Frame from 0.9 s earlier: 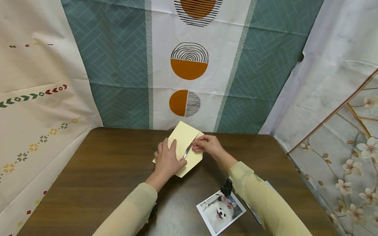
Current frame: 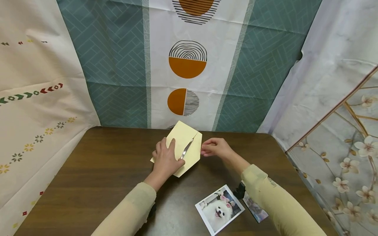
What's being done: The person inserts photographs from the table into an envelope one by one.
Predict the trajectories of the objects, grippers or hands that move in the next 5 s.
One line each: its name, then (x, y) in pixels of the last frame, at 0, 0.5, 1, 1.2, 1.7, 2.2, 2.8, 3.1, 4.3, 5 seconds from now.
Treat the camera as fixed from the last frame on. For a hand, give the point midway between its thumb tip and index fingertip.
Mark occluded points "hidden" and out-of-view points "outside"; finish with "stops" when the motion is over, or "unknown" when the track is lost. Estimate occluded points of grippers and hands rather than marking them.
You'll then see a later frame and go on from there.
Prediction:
white dog photo: (220, 210) (220, 210) (220, 210) (220, 210) (218, 207) (210, 199) (204, 194) stops
right hand: (201, 147) (210, 162) (219, 182) (221, 188) (217, 188) (205, 179) (200, 172) (201, 168) (215, 181) (214, 182)

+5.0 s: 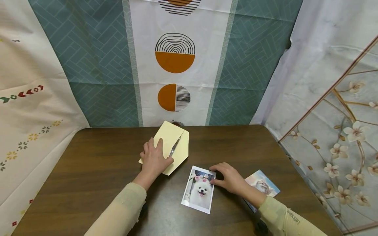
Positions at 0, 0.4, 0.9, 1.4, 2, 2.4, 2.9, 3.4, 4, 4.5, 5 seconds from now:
white dog photo: (199, 189) (199, 190) (199, 190) (198, 190) (197, 175) (197, 168) (197, 162) (192, 159) (187, 160) (186, 159) (185, 153)
right hand: (208, 177) (206, 177) (205, 177) (205, 178) (208, 165) (208, 158) (209, 152) (204, 149) (197, 149) (195, 149) (195, 143)

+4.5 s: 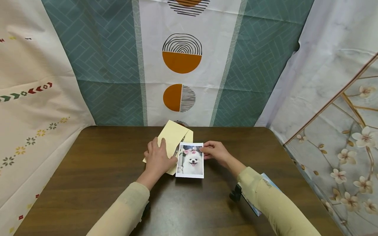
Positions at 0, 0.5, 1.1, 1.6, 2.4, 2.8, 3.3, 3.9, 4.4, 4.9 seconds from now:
white dog photo: (190, 160) (190, 153) (190, 150) (188, 151) (188, 152) (189, 151) (189, 150) stops
left hand: (167, 147) (168, 148) (170, 148) (172, 148) (174, 149) stops
right hand: (199, 149) (199, 144) (199, 141) (195, 141) (196, 143) (196, 142) (195, 141) (196, 143) (193, 141) (192, 142)

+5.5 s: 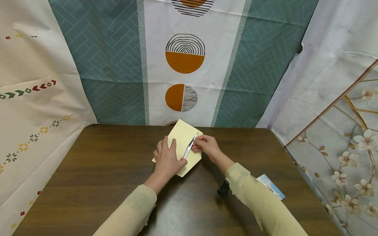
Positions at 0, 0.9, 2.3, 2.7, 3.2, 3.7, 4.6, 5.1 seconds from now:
pastel kitten photo: (269, 187) (269, 187) (269, 187) (269, 187) (269, 187) (269, 187) (253, 191) (241, 185)
right hand: (192, 141) (191, 143) (210, 144) (229, 150) (242, 163) (255, 178) (246, 178) (233, 174)

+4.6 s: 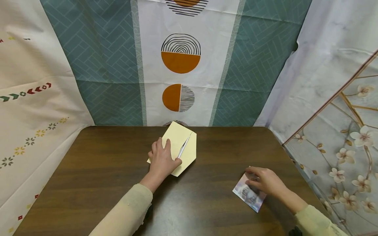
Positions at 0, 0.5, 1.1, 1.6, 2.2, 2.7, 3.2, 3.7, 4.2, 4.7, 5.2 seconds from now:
pastel kitten photo: (251, 190) (240, 185) (228, 181) (227, 181) (227, 181) (228, 180) (228, 179) (229, 180) (227, 178) (226, 182) (224, 177)
right hand: (244, 177) (231, 173) (218, 169) (229, 168) (236, 170) (238, 168) (237, 168) (236, 168) (236, 169) (236, 171) (232, 163)

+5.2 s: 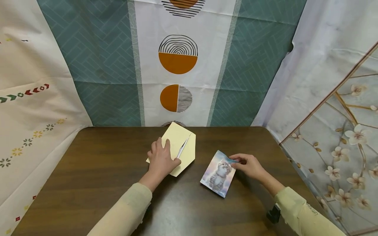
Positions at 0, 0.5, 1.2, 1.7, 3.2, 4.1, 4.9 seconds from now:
pastel kitten photo: (219, 174) (213, 168) (205, 164) (197, 161) (197, 151) (193, 152) (193, 151)
left hand: (170, 149) (172, 149) (174, 148) (175, 148) stops
right hand: (229, 163) (225, 158) (215, 151) (207, 148) (206, 139) stops

